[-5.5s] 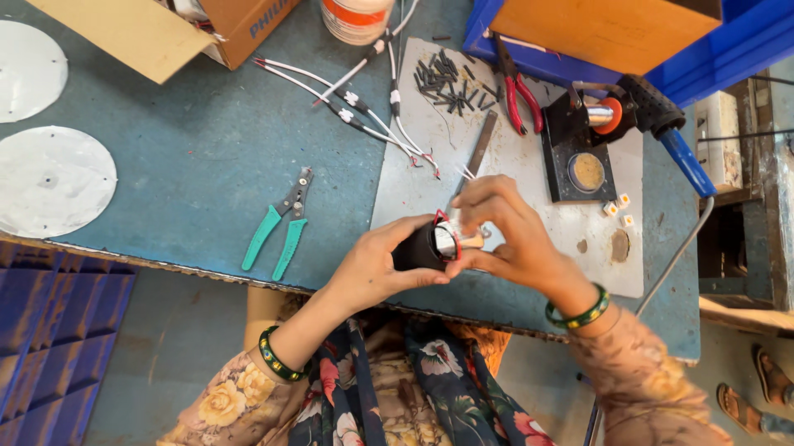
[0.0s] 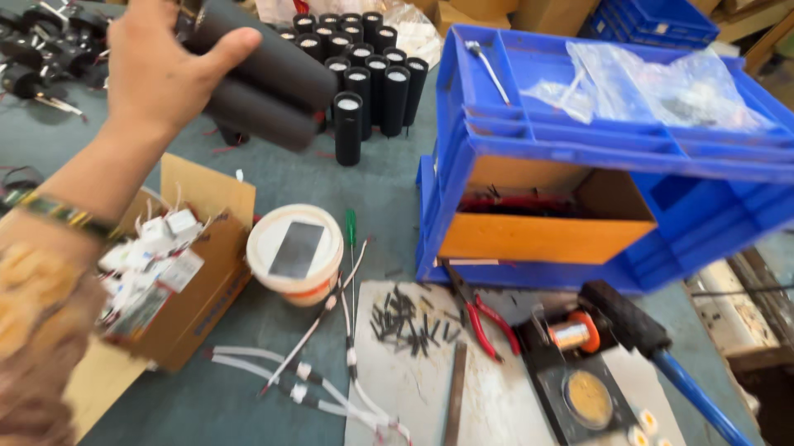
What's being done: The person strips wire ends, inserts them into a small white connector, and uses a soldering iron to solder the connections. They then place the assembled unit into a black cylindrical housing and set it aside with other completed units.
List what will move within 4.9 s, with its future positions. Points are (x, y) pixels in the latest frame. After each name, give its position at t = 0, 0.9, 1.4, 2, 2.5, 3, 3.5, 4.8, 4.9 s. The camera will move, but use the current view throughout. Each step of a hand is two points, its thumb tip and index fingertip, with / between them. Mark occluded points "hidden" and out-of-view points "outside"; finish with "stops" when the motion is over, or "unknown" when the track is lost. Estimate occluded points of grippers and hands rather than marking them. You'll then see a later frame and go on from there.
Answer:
pair of black cylindrical housings: (258, 81) outside outside stops
small black heat-shrink sleeves: hidden hidden hidden hidden hidden hidden hidden (418, 337) (434, 369)
left hand: (252, 44)/(198, 11) (284, 413)/(263, 381) outside (93, 240)/(123, 241) (284, 234)/(268, 213) (343, 254)/(319, 226) (388, 261)/(385, 257) (409, 357)/(401, 345) (423, 385)/(414, 368)

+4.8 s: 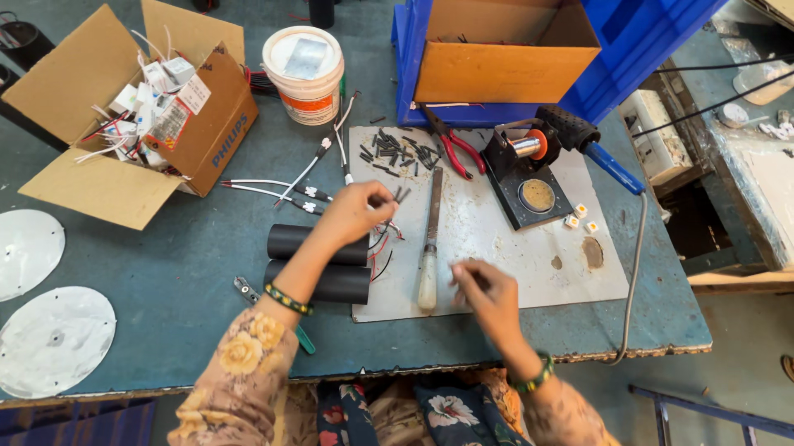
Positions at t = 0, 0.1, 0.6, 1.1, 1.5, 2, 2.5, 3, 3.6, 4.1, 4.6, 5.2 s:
metal file with white handle: (431, 240) (431, 240) (431, 240) (431, 240) (459, 233) (454, 222) stops
small black heat-shrink sleeves: (399, 196) (412, 215) (405, 210) (375, 186) (382, 193) (397, 207) (406, 215) (408, 221) (411, 221) (406, 220) stops
left hand: (392, 208)/(387, 205) (404, 225)/(397, 219) (398, 219)/(390, 215) (378, 195)/(373, 191) (383, 201)/(378, 195) (392, 216)/(391, 208) (382, 206)/(385, 198) (371, 239)/(362, 232) (366, 212)/(355, 210) (361, 213)/(350, 210) stops
right hand: (458, 270)/(452, 264) (451, 235)/(448, 226) (459, 173)/(450, 174) (436, 208)/(442, 192) (456, 259)/(455, 247) (404, 225)/(408, 205) (404, 219)/(407, 214) (412, 219)/(411, 204) (417, 224)/(415, 209) (411, 224)/(409, 210) stops

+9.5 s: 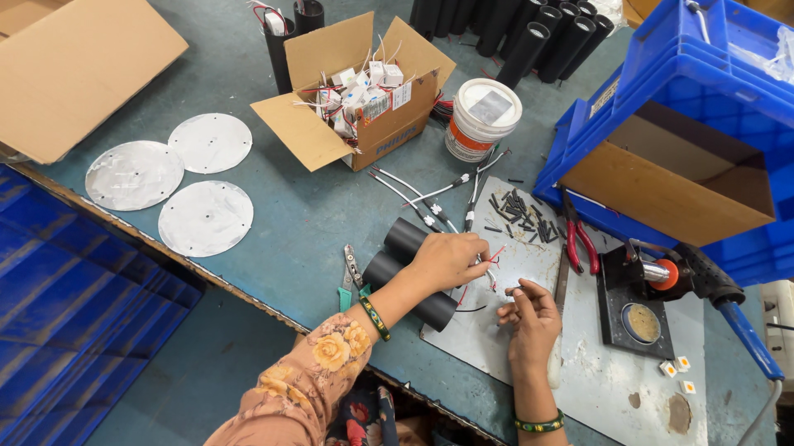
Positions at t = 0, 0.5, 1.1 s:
left hand: (488, 265)/(480, 261) (455, 190)/(462, 191) (337, 60)/(342, 70)

